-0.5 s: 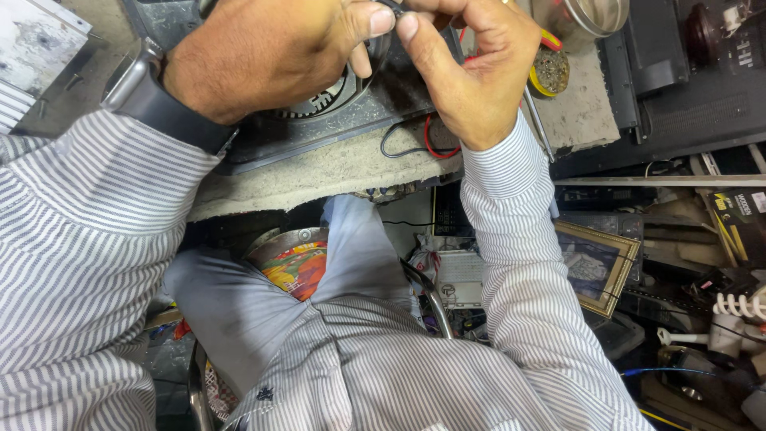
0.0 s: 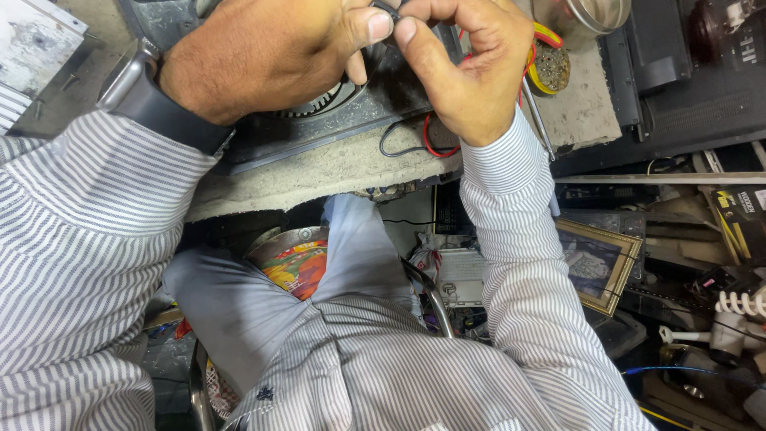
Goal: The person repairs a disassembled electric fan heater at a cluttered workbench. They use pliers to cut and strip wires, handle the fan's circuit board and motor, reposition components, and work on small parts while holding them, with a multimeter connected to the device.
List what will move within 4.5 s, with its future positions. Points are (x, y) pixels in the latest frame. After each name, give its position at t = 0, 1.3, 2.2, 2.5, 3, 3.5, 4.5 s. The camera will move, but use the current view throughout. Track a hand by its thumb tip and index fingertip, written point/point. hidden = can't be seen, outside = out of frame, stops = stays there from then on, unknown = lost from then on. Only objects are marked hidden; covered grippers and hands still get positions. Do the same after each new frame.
small black component with metal pins: (387, 11) (384, 25) (369, 32) (372, 46) (360, 46) (350, 45) (362, 43)
red and yellow handled pliers: (540, 34) (540, 34) (540, 34) (540, 34) (540, 34) (497, 72) (434, 104)
left hand: (381, 25)/(360, 53) (366, 17)/(362, 50) (370, 32)/(352, 31) (388, 17)/(375, 32) unknown
right hand: (406, 21)/(410, 23) (403, 32)/(399, 36) (451, 17)/(456, 33) (426, 4)/outside unknown

